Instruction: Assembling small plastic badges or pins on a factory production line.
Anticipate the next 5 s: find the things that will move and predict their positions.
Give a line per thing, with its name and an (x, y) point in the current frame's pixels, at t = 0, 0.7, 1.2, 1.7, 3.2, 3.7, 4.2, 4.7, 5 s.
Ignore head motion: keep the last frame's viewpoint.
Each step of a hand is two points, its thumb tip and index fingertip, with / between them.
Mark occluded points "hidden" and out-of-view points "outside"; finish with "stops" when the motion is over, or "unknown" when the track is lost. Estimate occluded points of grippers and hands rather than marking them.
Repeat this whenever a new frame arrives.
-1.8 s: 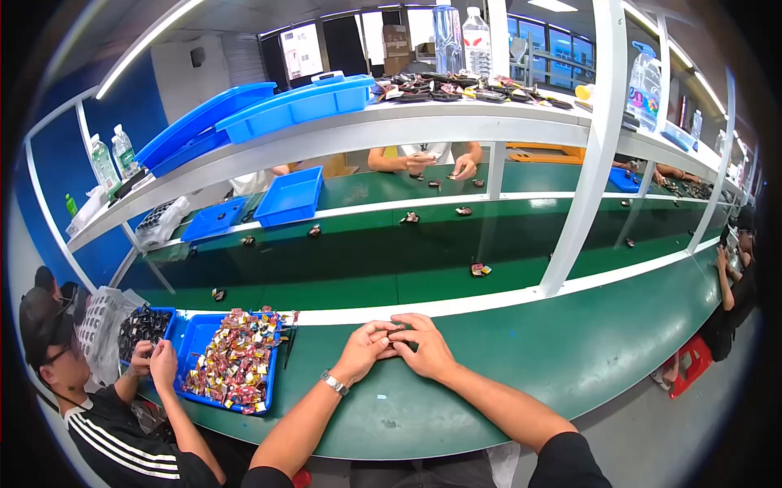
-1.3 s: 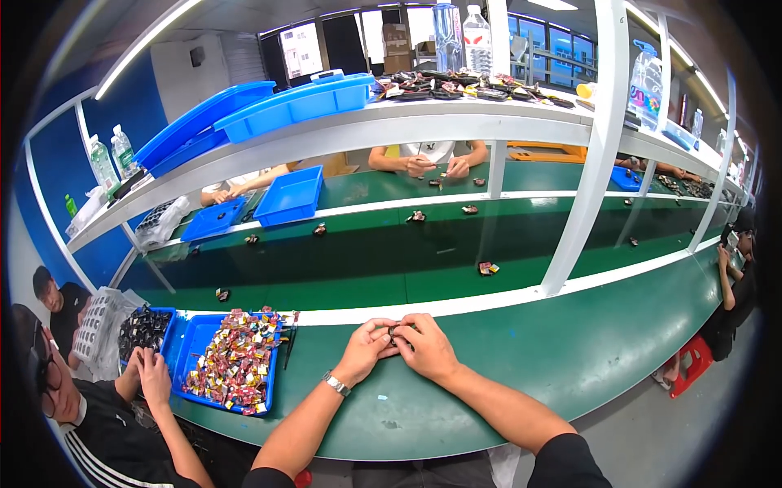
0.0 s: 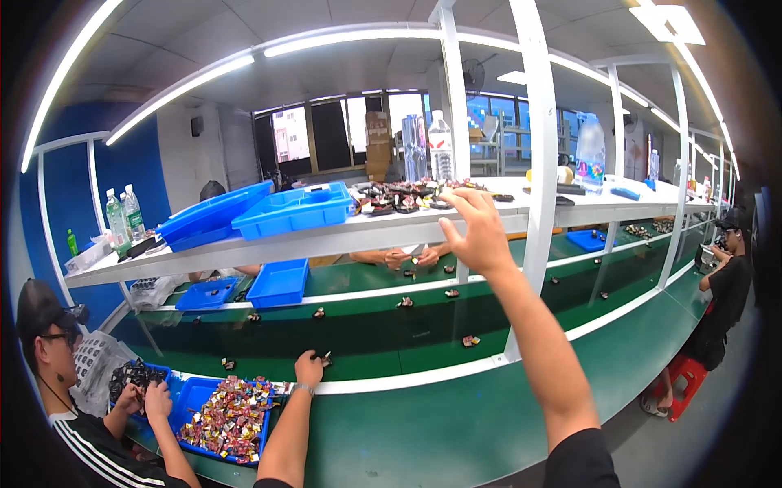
small black plastic casing with circuit parts: (324, 360) (383, 342) stops
small black plastic casing with circuit parts: hidden (459, 228) (390, 399) (381, 397) (381, 408) stops
left hand: (316, 359)/(313, 352) (347, 380)/(351, 376) (379, 400)/(385, 388) (377, 405)/(378, 391) (379, 412)/(383, 401) (378, 413)/(383, 409) (380, 410)/(382, 409) (377, 408)/(382, 397) (375, 408)/(381, 398)
right hand: (445, 221)/(447, 198) (473, 226)/(470, 218) (393, 393)/(395, 389) (390, 403)/(388, 393) (388, 415)/(386, 410) stops

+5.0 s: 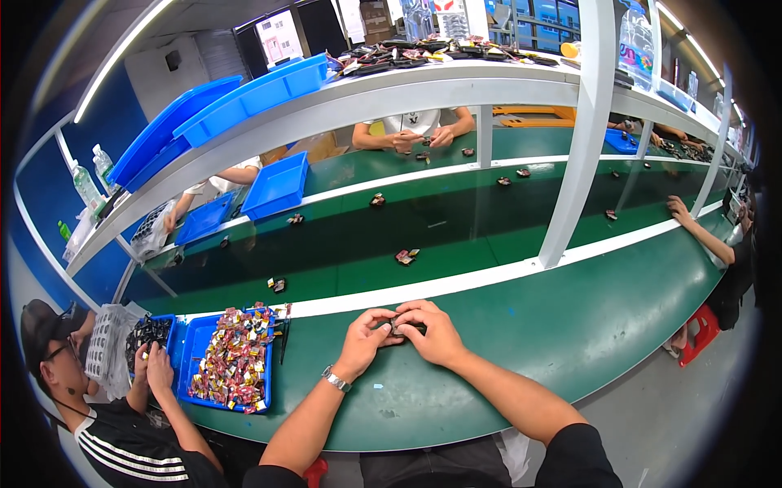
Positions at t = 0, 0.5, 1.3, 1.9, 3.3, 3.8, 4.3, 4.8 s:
small black plastic casing with circuit parts: (407, 256) (407, 256) (407, 256) (382, 305) (442, 254) (476, 252) stops
small black plastic casing with circuit parts: (396, 325) (400, 320) (478, 290) (528, 268) (528, 268) (516, 273) (483, 301) (492, 293)
left hand: (388, 326)/(394, 313) (384, 327)/(393, 316) (366, 313)/(372, 309) (379, 309)/(384, 295) (382, 316)/(388, 308) (382, 319)/(387, 315) stops
right hand: (403, 329)/(399, 325) (409, 327)/(402, 324) (500, 263)/(506, 247) (400, 308)/(403, 277) (454, 246)/(458, 241) (512, 283)/(517, 268) (475, 313)/(478, 289) (481, 304)/(489, 281)

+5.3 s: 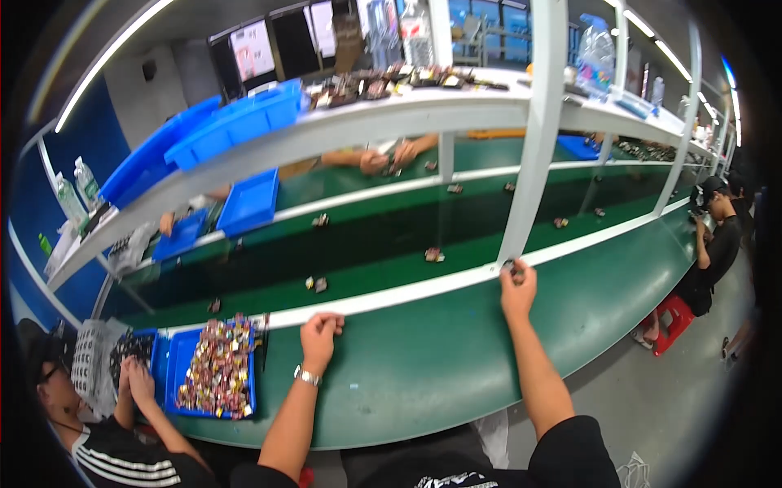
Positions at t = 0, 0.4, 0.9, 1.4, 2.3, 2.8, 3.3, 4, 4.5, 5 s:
small black plastic casing with circuit parts: (511, 267) (502, 270) (476, 193) (467, 83) hidden hidden hidden hidden hidden hidden
small black plastic casing with circuit parts: (319, 284) (319, 284) (319, 284) (319, 284) (319, 284) (321, 333) (332, 333) (345, 329) (350, 328) (352, 329)
left hand: (332, 320)/(338, 318) (339, 330)/(342, 325) (355, 342)/(360, 338) (356, 338)/(360, 334) (337, 324)/(341, 321) (326, 318)/(332, 314) (344, 327)/(350, 316) stops
right hand: (502, 271)/(514, 262) (493, 276)/(504, 263) (465, 205)/(481, 176) (458, 83)/(469, 74) (363, 290)/(378, 272) (352, 335)/(345, 301) (358, 340)/(351, 324) (359, 335)/(359, 332) (355, 338)/(354, 334) (355, 337)/(351, 330)

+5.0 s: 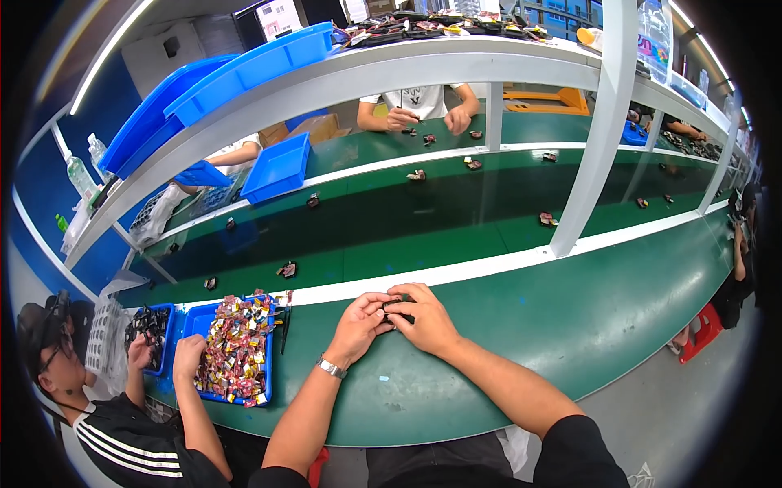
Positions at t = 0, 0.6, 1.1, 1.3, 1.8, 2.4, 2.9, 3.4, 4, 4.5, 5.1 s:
small black plastic casing with circuit parts: (392, 310) (390, 307) (389, 307) (387, 309) (387, 305) (389, 306) (390, 306) (446, 231) stops
small black plastic casing with circuit parts: (288, 270) (288, 270) (288, 270) (288, 270) (288, 270) (288, 270) (288, 270) (288, 270) (400, 304) (369, 305) (391, 310)
left hand: (384, 310)/(387, 297) (382, 310)/(384, 299) (380, 308)/(383, 299) (381, 307)/(383, 296) (383, 307)/(386, 295) (383, 306)/(386, 295) (383, 303)/(383, 292) (341, 289)/(340, 286) (365, 291)/(375, 290) (369, 298)/(377, 290) (385, 319)/(391, 298)
right hand: (393, 315)/(389, 307) (392, 316)/(387, 309) (391, 316)/(385, 309) (395, 310)/(391, 304) (393, 310)/(393, 301) (391, 309)/(393, 302) (396, 296)/(397, 290) (371, 248)/(384, 235) (405, 312)/(391, 283) (393, 316)/(382, 303) (399, 315)/(396, 312)

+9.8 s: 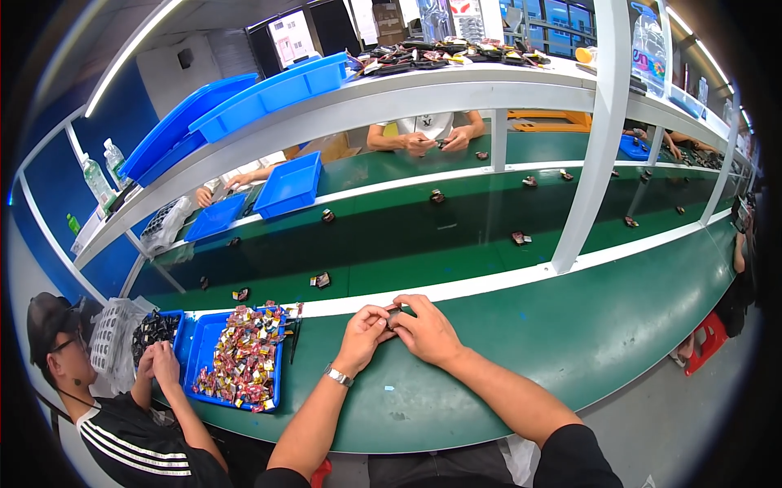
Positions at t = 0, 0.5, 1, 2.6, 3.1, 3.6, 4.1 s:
small black plastic casing with circuit parts: (392, 320) (397, 322) (393, 329) (389, 325) (394, 326) (410, 310) (388, 322)

